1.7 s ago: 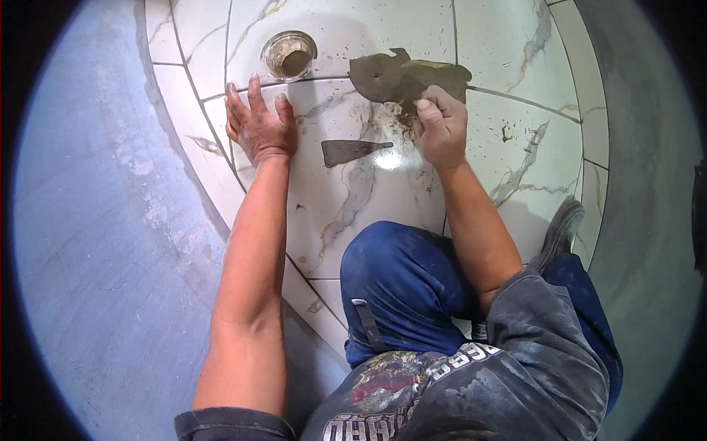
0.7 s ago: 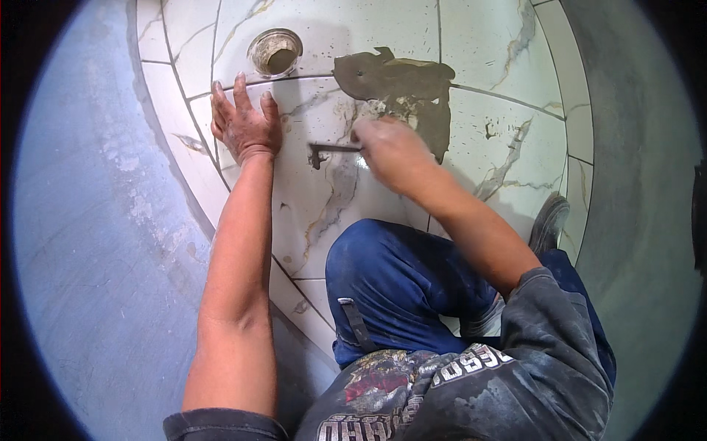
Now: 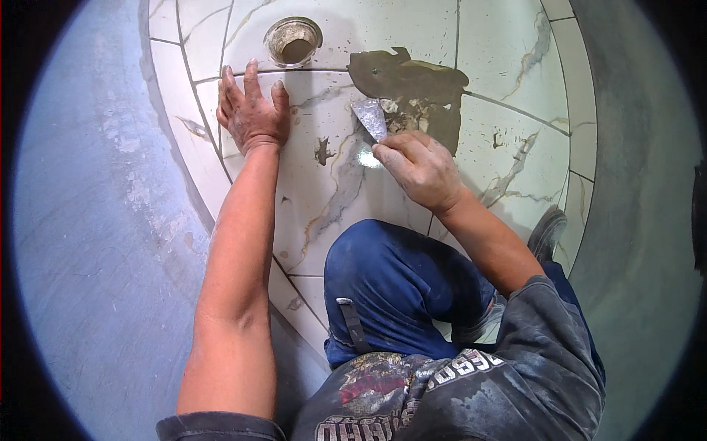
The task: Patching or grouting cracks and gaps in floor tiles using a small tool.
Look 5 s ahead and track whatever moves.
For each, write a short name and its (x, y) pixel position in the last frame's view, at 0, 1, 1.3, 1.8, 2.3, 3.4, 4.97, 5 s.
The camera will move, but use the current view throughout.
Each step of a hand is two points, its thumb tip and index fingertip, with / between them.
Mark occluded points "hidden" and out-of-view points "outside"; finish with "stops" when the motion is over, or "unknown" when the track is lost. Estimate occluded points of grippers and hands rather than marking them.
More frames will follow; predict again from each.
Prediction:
small metal putty knife: (372, 121) (405, 39) (383, 71) (328, 135) (328, 135) (328, 135) (317, 151) (322, 151)
left hand: (282, 82)/(252, 60) (286, 80)/(252, 59) (283, 82)/(250, 61) (287, 82)/(248, 60) (284, 82)/(250, 62) (277, 86)/(248, 64) (310, 153)/(313, 136) (312, 151)/(314, 135)
right hand: (387, 156)/(381, 149) (424, 54)/(426, 50) (402, 89)/(404, 86) (340, 173)/(346, 166) (428, 94)/(421, 111) (419, 96)/(415, 111) (304, 60)/(310, 39) (302, 57)/(308, 37)

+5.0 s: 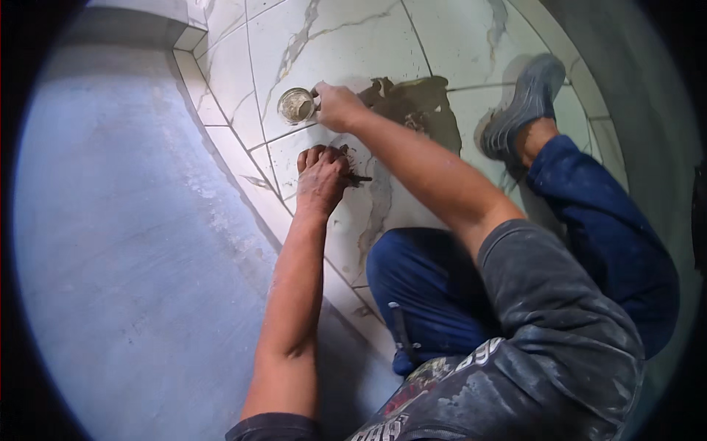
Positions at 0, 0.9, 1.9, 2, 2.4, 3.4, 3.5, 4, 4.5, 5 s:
small metal putty knife: (349, 175) (338, 95) (353, 102) (354, 95) (348, 94) (344, 89) (345, 90) (353, 93) (343, 100) (357, 94)
left hand: (349, 180)/(347, 167) (338, 92)/(335, 88) (353, 98)/(352, 96) (353, 96)/(352, 95) (349, 94)/(348, 92) (348, 88)/(345, 87) (350, 89)/(348, 88) (353, 94)/(353, 91) (345, 96)/(345, 93) (357, 97)/(357, 95)
right hand: (318, 112)/(318, 96) (403, 118)/(407, 131) (406, 115)/(412, 129) (406, 112)/(410, 126) (405, 116)/(409, 128) (407, 110)/(411, 123) (407, 110)/(412, 122) (404, 114)/(405, 125) (401, 117)/(406, 129) (402, 118)/(409, 132)

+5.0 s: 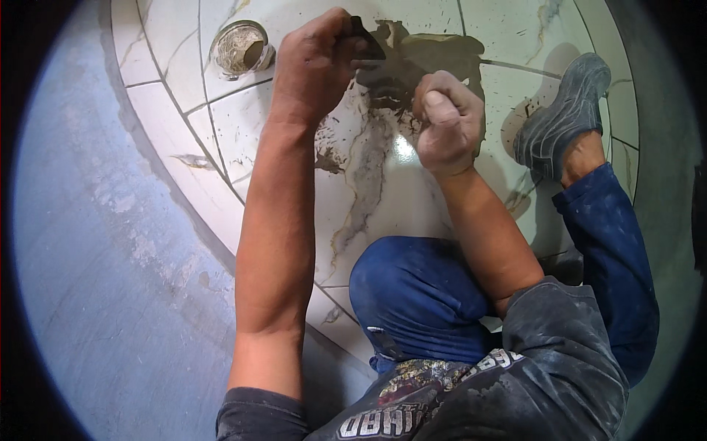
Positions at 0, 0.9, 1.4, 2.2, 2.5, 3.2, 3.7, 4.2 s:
small metal putty knife: (362, 39) (343, 43) (348, 34) (347, 40) (350, 28) (349, 34) (372, 32) (338, 45)
left hand: (351, 43)/(351, 40) (339, 36)/(333, 34) (339, 34)/(338, 29) (340, 36)/(340, 34) (342, 33)/(339, 30) (343, 32)/(339, 28) (362, 27)/(360, 23) (333, 40)/(334, 40)
right hand: (424, 88)/(426, 108) (424, 81)/(417, 93) (422, 79)/(422, 96) (423, 87)/(419, 99) (426, 85)/(422, 100) (420, 90)/(421, 105) (402, 97)/(410, 114) (412, 93)/(418, 110)

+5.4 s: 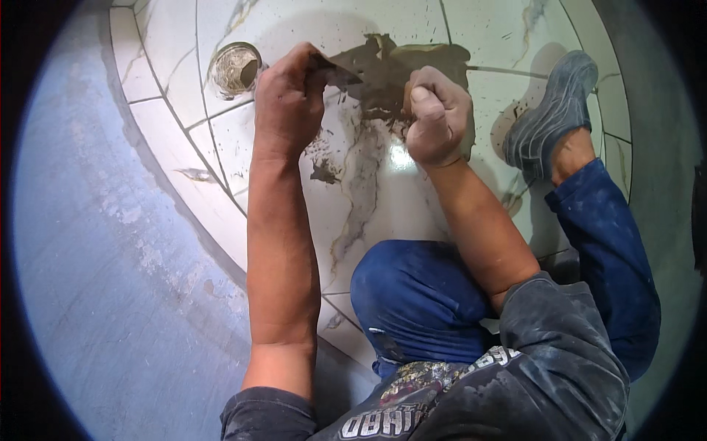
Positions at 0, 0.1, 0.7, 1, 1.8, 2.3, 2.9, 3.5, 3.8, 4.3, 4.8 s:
small metal putty knife: (334, 73) (332, 77) (344, 61) (332, 54) (348, 76) (336, 62) (318, 53) (344, 34) (344, 39) (340, 44) (423, 36)
left hand: (325, 73)/(327, 66) (324, 70)/(325, 67) (336, 58)/(337, 53) (325, 54)/(323, 49) (338, 68)/(333, 67) (334, 61)/(327, 63) (319, 56)/(309, 61) (338, 38)/(333, 34) (338, 41)/(333, 37) (336, 34)/(334, 31) (412, 33)/(409, 30)
right hand: (412, 89)/(410, 103) (407, 81)/(410, 99) (408, 98)/(410, 115) (407, 90)/(410, 108) (406, 106)/(412, 120) (410, 90)/(412, 109) (417, 96)/(414, 109) (407, 93)/(408, 108) (415, 90)/(411, 102) (411, 87)/(409, 100) (381, 121)/(383, 129)

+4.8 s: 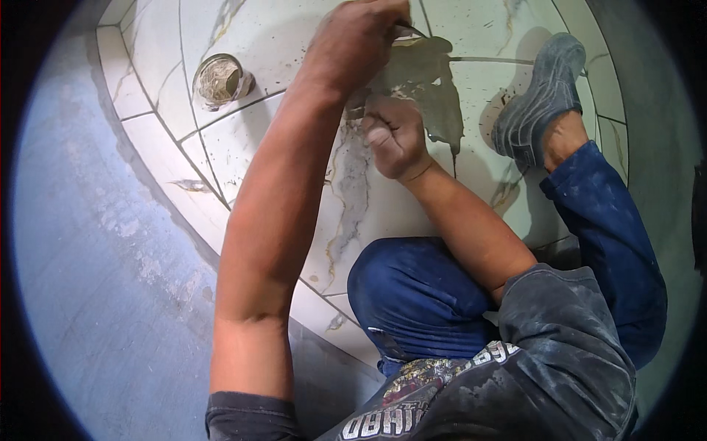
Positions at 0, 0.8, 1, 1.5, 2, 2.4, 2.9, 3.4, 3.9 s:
small metal putty knife: (407, 26) (375, 49) (375, 45) (382, 59) (348, 84) (329, 56) (323, 62) (326, 54) (343, 51)
left hand: (395, 25)/(391, 22) (354, 45)/(364, 39) (378, 50)/(368, 49) (388, 56)/(376, 60) (346, 79)/(336, 74) (322, 53)/(313, 49) (321, 59)/(312, 52) (319, 55)/(313, 49) (333, 46)/(331, 44)
right hand: (369, 116)/(373, 123) (443, 95)/(439, 113) (514, 88)/(501, 107) (587, 106)/(570, 119) (568, 101)/(553, 116) (506, 90)/(498, 112) (388, 88)/(396, 105) (396, 79)/(394, 90) (404, 84)/(400, 97)

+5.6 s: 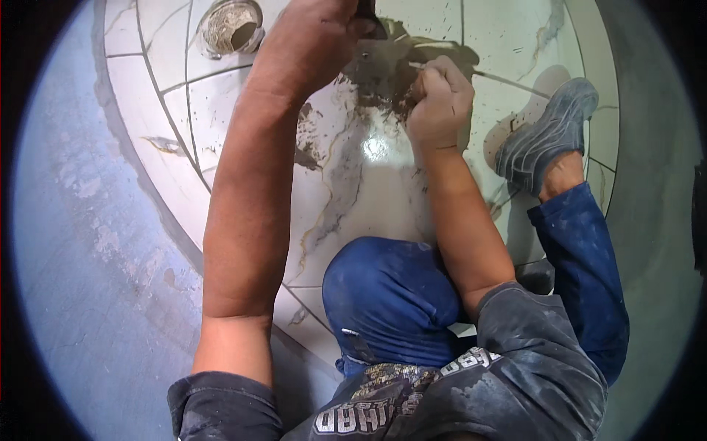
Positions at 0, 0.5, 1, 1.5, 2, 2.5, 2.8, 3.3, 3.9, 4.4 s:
small metal putty knife: (370, 22) (375, 16) (373, 35) (371, 27) (369, 38) (368, 43) (363, 57) (368, 26) (371, 16) (366, 34)
left hand: (366, 22)/(356, 26) (370, 14)/(356, 19) (367, 40)/(364, 32) (365, 24)/(358, 23) (366, 30)/(359, 27) (369, 41)/(362, 33) (363, 62)/(361, 54) (368, 11)/(352, 19) (369, 9)/(356, 17) (366, 36)/(362, 26)
right hand: (443, 79)/(431, 89) (438, 82)/(426, 92) (432, 87)/(427, 108) (438, 92)/(425, 101) (438, 91)/(425, 101) (435, 84)/(423, 96) (430, 82)/(420, 96) (430, 95)/(424, 111) (438, 87)/(425, 96) (443, 84)/(434, 98)

